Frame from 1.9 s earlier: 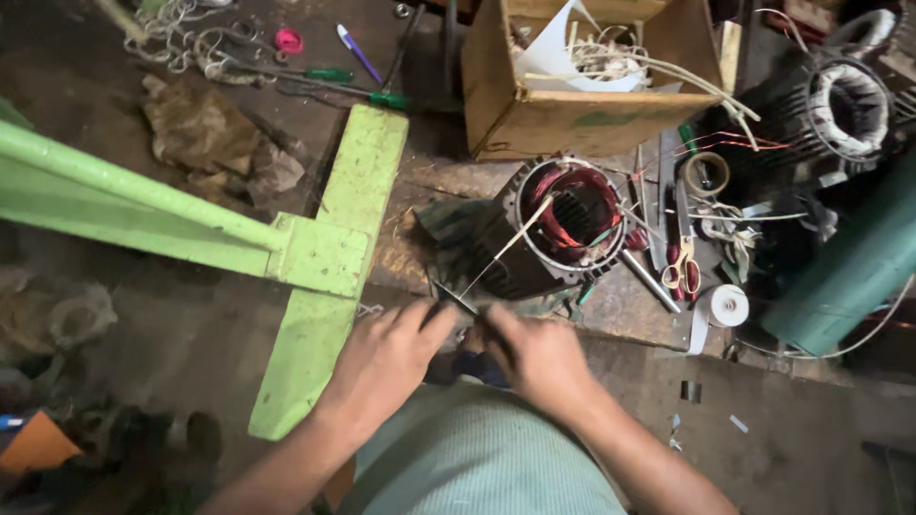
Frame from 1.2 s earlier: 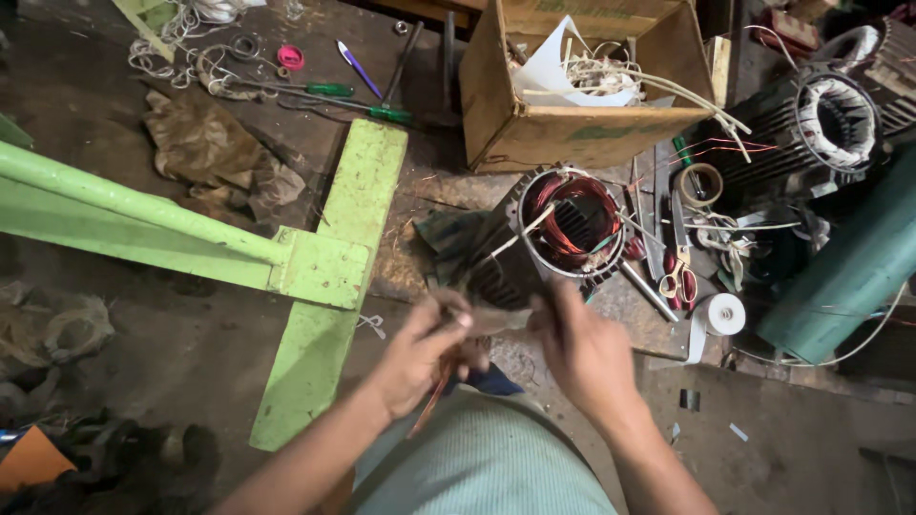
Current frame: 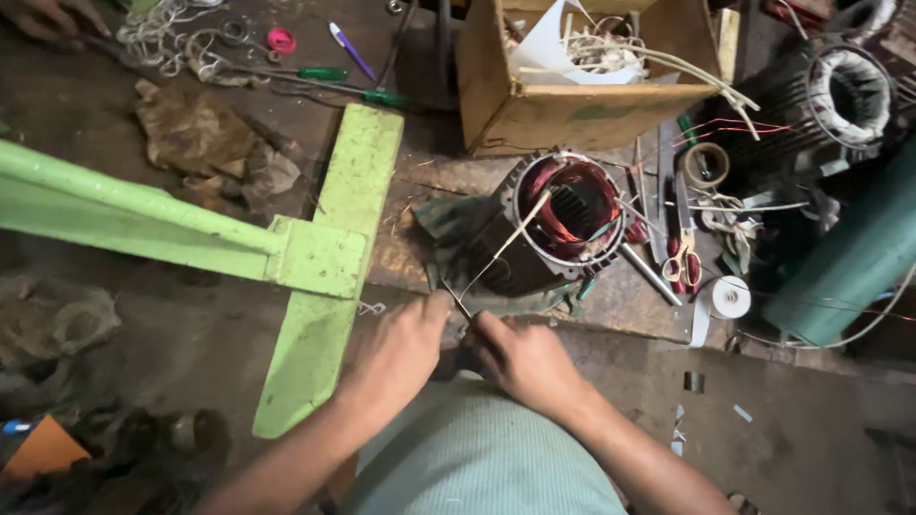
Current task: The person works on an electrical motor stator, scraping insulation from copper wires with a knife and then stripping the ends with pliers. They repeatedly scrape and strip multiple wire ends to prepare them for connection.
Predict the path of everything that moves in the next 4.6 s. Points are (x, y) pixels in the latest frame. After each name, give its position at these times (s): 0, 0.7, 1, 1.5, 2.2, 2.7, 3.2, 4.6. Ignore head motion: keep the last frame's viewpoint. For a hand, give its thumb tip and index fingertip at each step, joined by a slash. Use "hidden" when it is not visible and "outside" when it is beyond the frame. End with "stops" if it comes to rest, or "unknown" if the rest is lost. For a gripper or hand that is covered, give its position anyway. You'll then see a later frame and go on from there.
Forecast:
flat steel knife blade: (458, 302) (495, 257) (501, 267) (474, 290) (491, 279) (503, 271) (542, 264) hidden
left hand: (447, 314)/(446, 307) (421, 324)/(443, 304) (428, 330)/(438, 310) (418, 316)/(438, 296) (427, 312)/(432, 294) (420, 320)/(435, 298) (439, 307)/(460, 294) (451, 296)/(455, 302)
right hand: (483, 343)/(488, 325) (501, 298)/(519, 299) (500, 303)/(513, 301) (500, 328)/(494, 294) (481, 333)/(483, 318) (503, 304)/(519, 301) (533, 287)/(551, 281) (514, 306)/(524, 296)

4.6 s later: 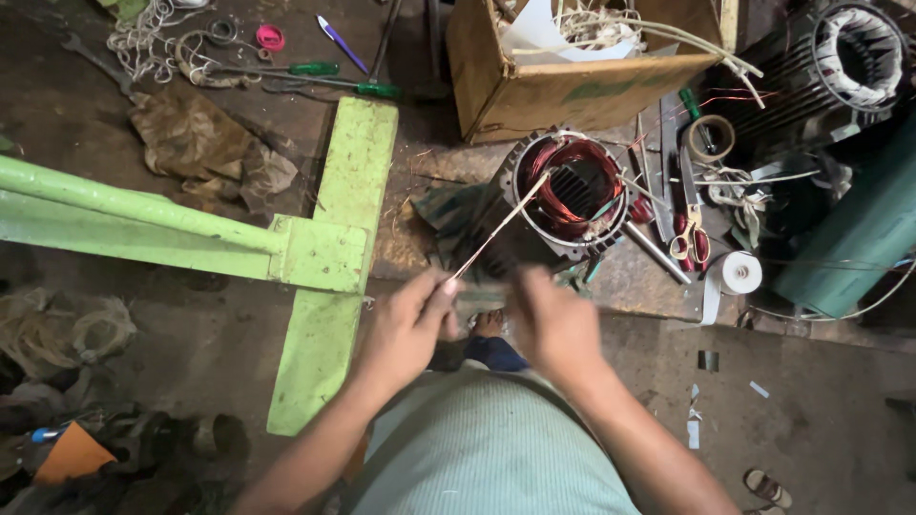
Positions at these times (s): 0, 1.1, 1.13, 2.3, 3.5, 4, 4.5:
flat steel knife blade: hidden (448, 313) (456, 317) (565, 77) (614, 282) (673, 301) (697, 297)
motor stator with red copper windings: (555, 202) (555, 202) (555, 202) (547, 172) (544, 211) (539, 198) (525, 204)
white-sleeved copper lead wire: (499, 229) (490, 239) (493, 233) (502, 125) stops
white-sleeved copper lead wire: hidden hidden hidden hidden hidden (620, 240) (643, 245)
left hand: (450, 285)/(455, 292) (408, 314)/(417, 302) (402, 313)/(410, 300) (544, 198)/(511, 167) (563, 251)/(570, 221) (573, 245)/(600, 219) (615, 275)/(631, 259)
right hand: (515, 292)/(525, 281) (480, 341)/(486, 325) (494, 338)/(501, 325) (556, 78)/(537, 73) (630, 307)/(605, 292) (623, 286)/(634, 272) (632, 271)/(645, 265)

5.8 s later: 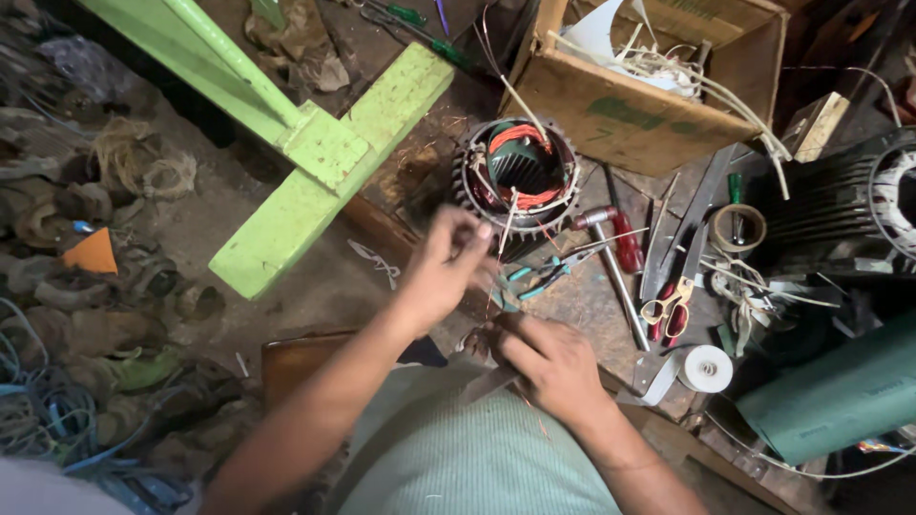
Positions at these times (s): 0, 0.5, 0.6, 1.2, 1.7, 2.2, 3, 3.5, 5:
flat steel knife blade: (490, 383) (470, 277) (485, 274) (450, 304) (470, 284) (527, 257) (473, 281) (464, 276) (460, 273)
white-sleeved copper lead wire: (501, 255) (480, 257) (475, 254) (483, 255) (471, 244) (469, 228) (484, 243) (469, 247) (468, 244)
left hand: (487, 232)/(482, 227) (425, 320)/(442, 313) (421, 321)/(437, 312) (446, 315)/(441, 318) (421, 346)/(430, 304) (440, 298)/(449, 291) (450, 320)/(442, 300) (413, 330)/(427, 302) (417, 322)/(429, 297)
right hand: (500, 364)/(492, 333) (495, 303)/(502, 286) (487, 304)/(500, 285) (478, 320)/(483, 304) (476, 322)/(476, 309) (532, 293)/(544, 281) (487, 309)/(490, 293) (474, 304)/(481, 285) (477, 312)/(488, 287)

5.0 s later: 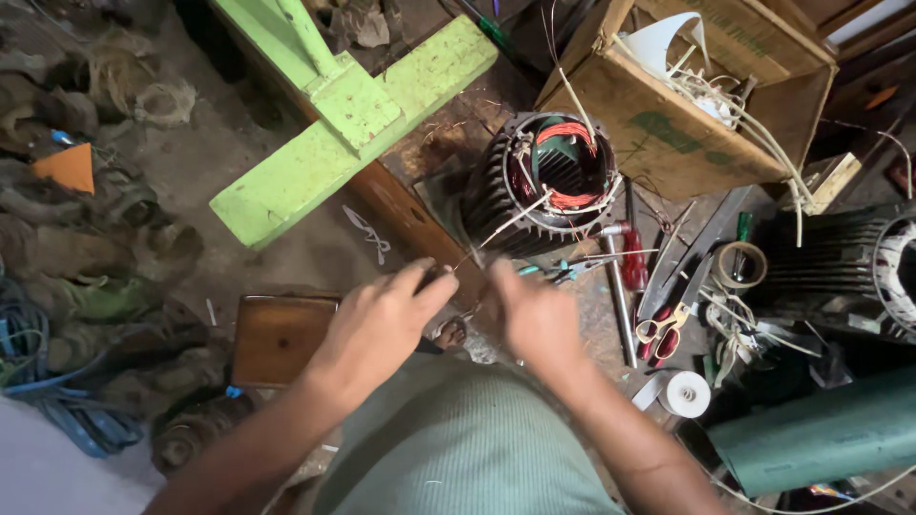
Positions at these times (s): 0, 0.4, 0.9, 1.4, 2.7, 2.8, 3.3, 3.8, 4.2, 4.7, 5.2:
flat steel knife blade: (481, 259) (479, 259) (496, 237) (488, 264) (463, 281) (492, 271) (471, 278) (486, 263) (505, 232) (480, 254) (466, 279)
left hand: (430, 300)/(447, 277) (436, 299)/(441, 288) (418, 292)/(441, 272) (433, 305)/(443, 287) (440, 304)/(438, 281) (454, 291)/(452, 272) (431, 307)/(440, 291) (434, 301)/(454, 281) (434, 304)/(441, 290) (425, 293)/(450, 277) (440, 306)/(455, 279)
right hand: (491, 300)/(507, 278) (476, 305)/(488, 281) (490, 288)/(501, 282) (491, 311)/(511, 294) (479, 304)/(482, 281) (502, 286)/(509, 268) (490, 293)/(495, 278) (495, 290)/(505, 269) (493, 286)/(506, 274) (488, 277)/(497, 267) (480, 306)/(487, 287)

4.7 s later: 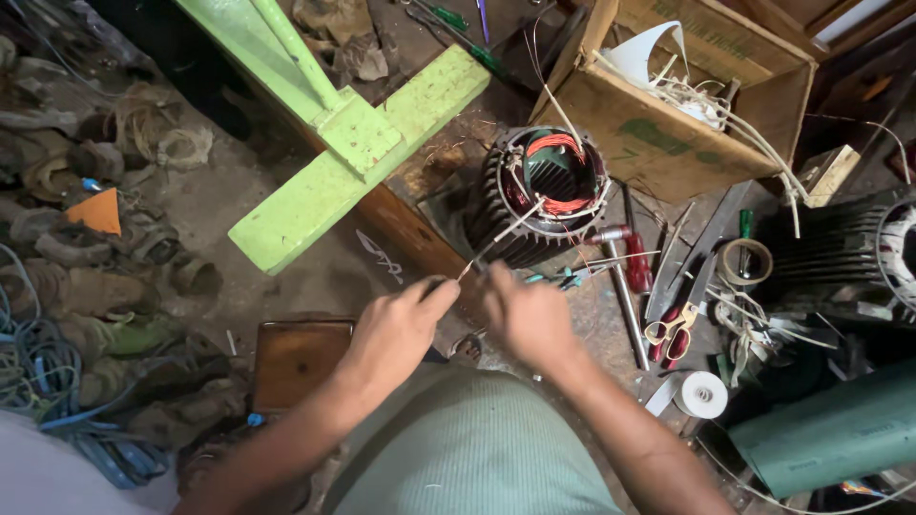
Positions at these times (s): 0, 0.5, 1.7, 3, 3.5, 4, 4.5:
flat steel knife blade: (481, 266) (469, 290) (488, 268) (481, 272) (466, 288) (483, 272) (486, 276)
left hand: (430, 306)/(452, 288) (445, 317)/(458, 290) (461, 301)/(446, 305) (422, 313)/(448, 281) (443, 304)/(450, 295) (426, 313)/(447, 279) (441, 321)/(450, 297)
right hand: (491, 288)/(498, 278) (484, 316)/(489, 297) (498, 302)/(509, 296) (493, 309)/(495, 285) (488, 314)/(495, 300) (504, 297)/(507, 285) (489, 322)/(507, 299)

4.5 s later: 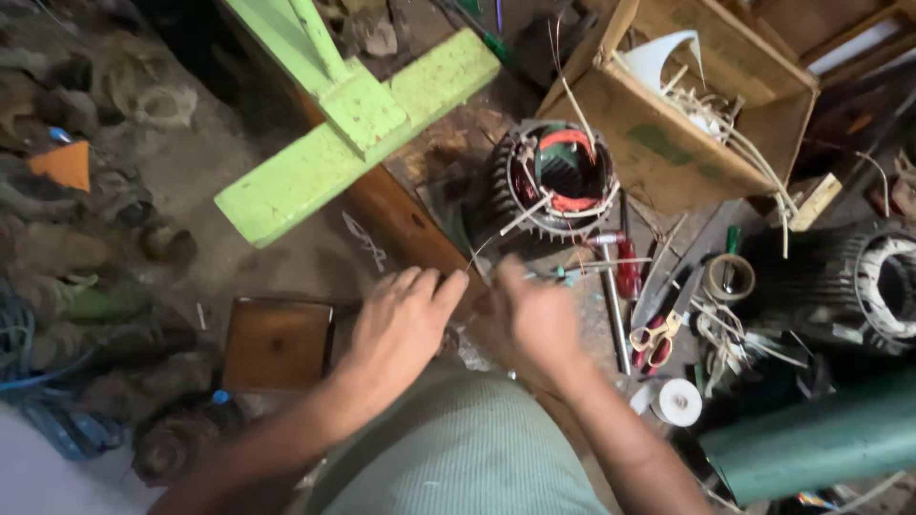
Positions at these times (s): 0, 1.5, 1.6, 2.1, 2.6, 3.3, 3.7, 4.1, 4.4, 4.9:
flat steel knife blade: (482, 267) (460, 272) (505, 241) (478, 258) (460, 283) (502, 233) (504, 253) (475, 259) (479, 278) (531, 249)
left hand: (434, 310)/(445, 286) (427, 298)/(444, 275) (430, 301)/(447, 277) (416, 292)/(448, 274) (433, 289)/(440, 276) (431, 296)/(446, 279) (434, 278)/(444, 268) (421, 296)/(450, 275) (461, 275)/(455, 255) (475, 263)/(466, 264)
right hand: (481, 315)/(502, 293) (482, 299)/(488, 271) (498, 282)/(508, 272) (486, 294)/(498, 281) (470, 304)/(480, 283) (502, 270)/(515, 269) (507, 280)/(517, 274) (483, 292)/(484, 276) (486, 296)/(485, 286) (521, 271)/(537, 280)

